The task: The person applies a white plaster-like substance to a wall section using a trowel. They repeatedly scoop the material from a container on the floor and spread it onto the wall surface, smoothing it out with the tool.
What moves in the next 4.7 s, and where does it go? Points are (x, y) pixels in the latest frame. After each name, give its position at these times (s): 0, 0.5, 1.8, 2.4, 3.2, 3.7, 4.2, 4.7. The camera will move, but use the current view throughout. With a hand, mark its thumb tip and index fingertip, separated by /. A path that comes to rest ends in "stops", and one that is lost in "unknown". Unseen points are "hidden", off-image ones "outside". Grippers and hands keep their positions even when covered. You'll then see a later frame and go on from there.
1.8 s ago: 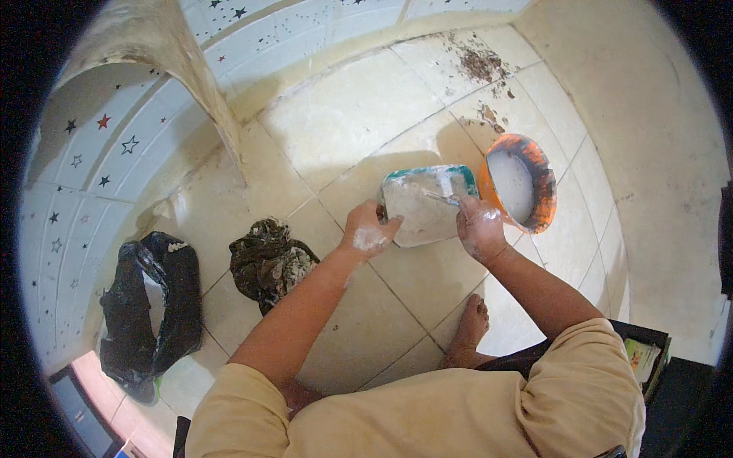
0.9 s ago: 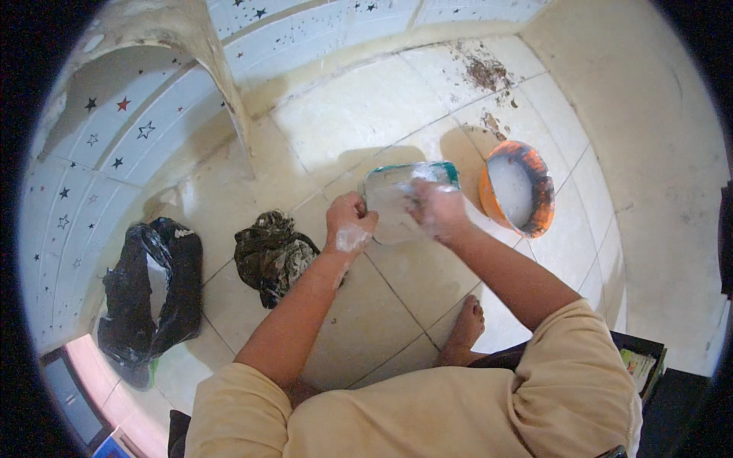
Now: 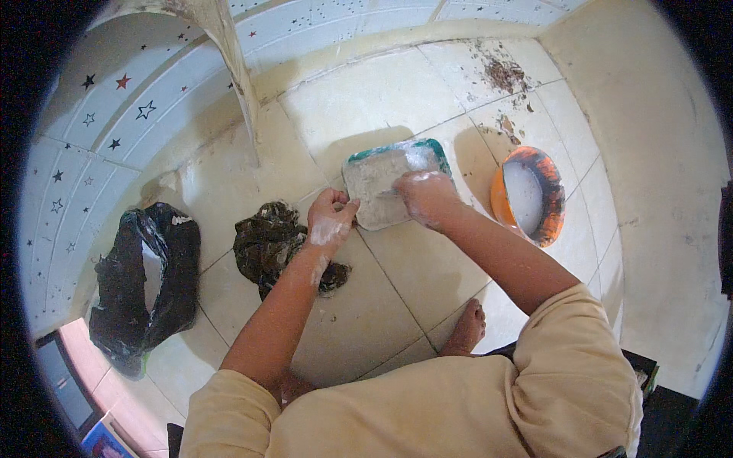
flat plastering trowel: (392, 190) (410, 173) (395, 172) (381, 184) (390, 165) (397, 161) (379, 186) (390, 174)
right hand: (407, 195)/(404, 189) (421, 179)/(420, 172) (409, 180)/(405, 173) (402, 190)/(395, 184) (398, 176)/(398, 165) (413, 171)/(410, 163) (393, 190)/(386, 181) (409, 177)/(404, 171)

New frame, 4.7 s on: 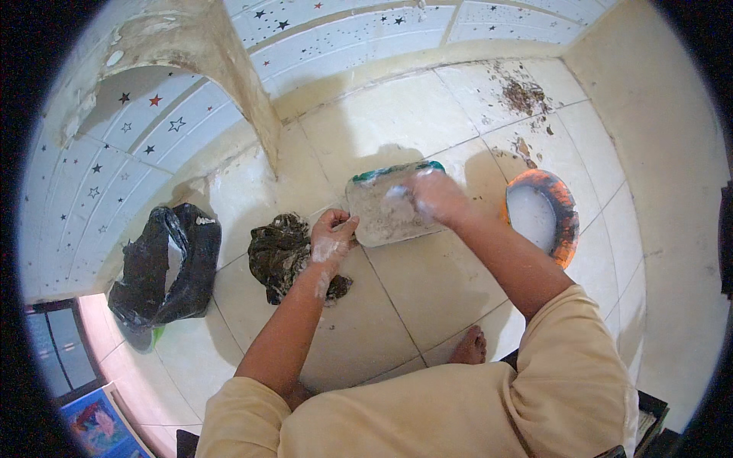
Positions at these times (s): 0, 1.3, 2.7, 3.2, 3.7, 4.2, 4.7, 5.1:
flat plastering trowel: (395, 195) (407, 175) (449, 211) (455, 214) (415, 56) hidden hidden hidden
left hand: (357, 218)/(350, 219) (357, 194)/(348, 183) unknown
right hand: (413, 199)/(410, 193) (423, 173)/(405, 166) (465, 209)/(456, 202) (468, 210)/(460, 204) (448, 53)/(409, 40) unknown

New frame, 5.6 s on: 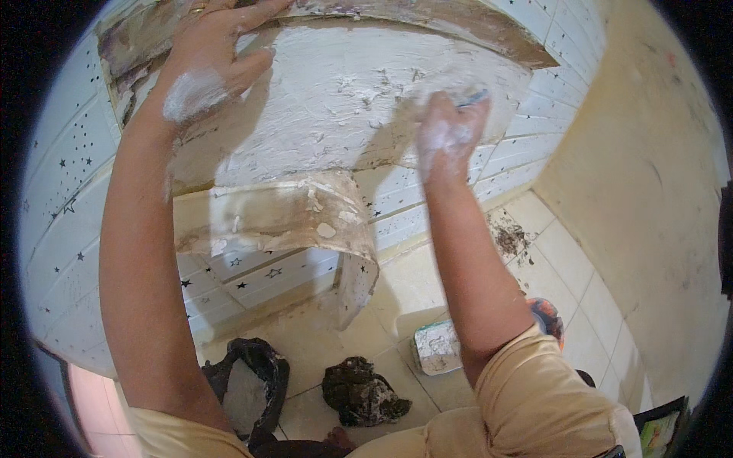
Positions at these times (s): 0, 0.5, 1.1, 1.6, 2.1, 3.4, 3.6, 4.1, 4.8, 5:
flat plastering trowel: (458, 94) (347, 90) (283, 108) (458, 98) (512, 100) (450, 153) (499, 133) (398, 128) (459, 88) (455, 143)
star-patterned wallpaper flap with stained backing: (366, 8) (371, 14) (381, 8) (384, 11) (392, 3) (393, 1) (386, 2) (370, 1) (378, 4) (378, 4)
left hand: (265, 47)/outside (254, 49)/outside (265, 23)/outside (252, 15)/outside (251, 24)/outside (254, 37)/outside (256, 39)/outside (267, 41)/outside (265, 47)/outside (258, 48)/outside
right hand: (440, 92)/(454, 88) (334, 118)/(365, 82) (314, 138)/(311, 116) (469, 111)/(469, 104) (505, 110)/(517, 113) (460, 169)/(461, 165) (503, 142)/(507, 127) (403, 156)/(402, 132) (460, 115)/(461, 87) (467, 153)/(466, 127)

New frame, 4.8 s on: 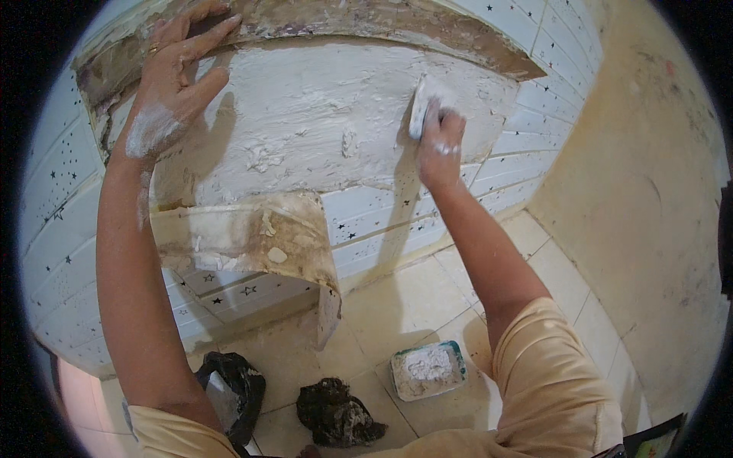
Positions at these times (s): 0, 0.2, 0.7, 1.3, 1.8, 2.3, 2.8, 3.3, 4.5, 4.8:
flat plastering trowel: (431, 103) (426, 162) (388, 75) (433, 94) (453, 81) (383, 84) (445, 116) (450, 151) (355, 130) (385, 137)
star-patterned wallpaper flap with stained backing: (326, 18) (327, 18) (334, 22) (321, 24) (331, 26) (334, 26) (327, 35) (342, 31) (335, 35) (331, 32)
left hand: (215, 72)/(239, 16) (210, 74)/(234, 18) (209, 74)/(233, 19) (205, 71)/(233, 15) (211, 74)/(236, 16) (208, 75)/(231, 19) (229, 61)/(243, 15) (210, 73)/(233, 18) (204, 74)/(226, 23) (224, 76)/(245, 18)
right hand: (432, 132)/(432, 102) (439, 173)/(437, 145) (394, 108)/(395, 73) (447, 118)/(437, 89) (450, 92)/(454, 89) (406, 99)/(394, 71) (453, 136)/(450, 133) (450, 152)/(445, 145) (362, 166)/(368, 138) (403, 153)/(402, 138)

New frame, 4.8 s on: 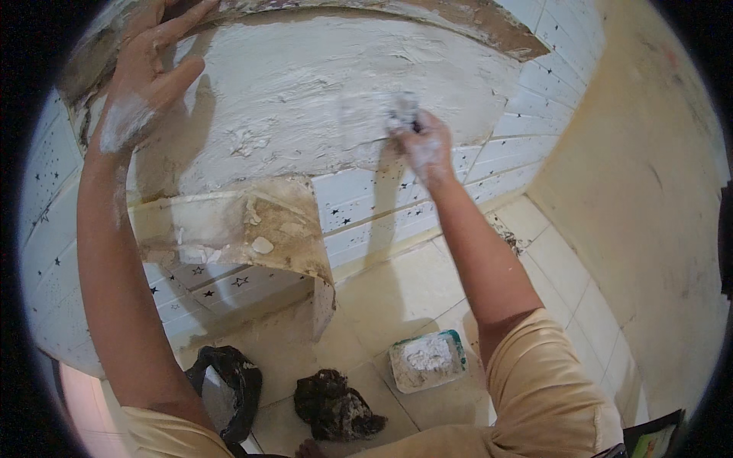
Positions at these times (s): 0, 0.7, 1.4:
flat plastering trowel: (378, 118) (263, 126) (266, 118)
star-patterned wallpaper flap with stained backing: (315, 3) (278, 3) (301, 2)
left hand: (198, 57)/outside (184, 42)/(201, 2) (192, 36)/(215, 2)
right hand: (397, 134)/(396, 119) (289, 140)/(293, 117) (313, 121)/(316, 107)

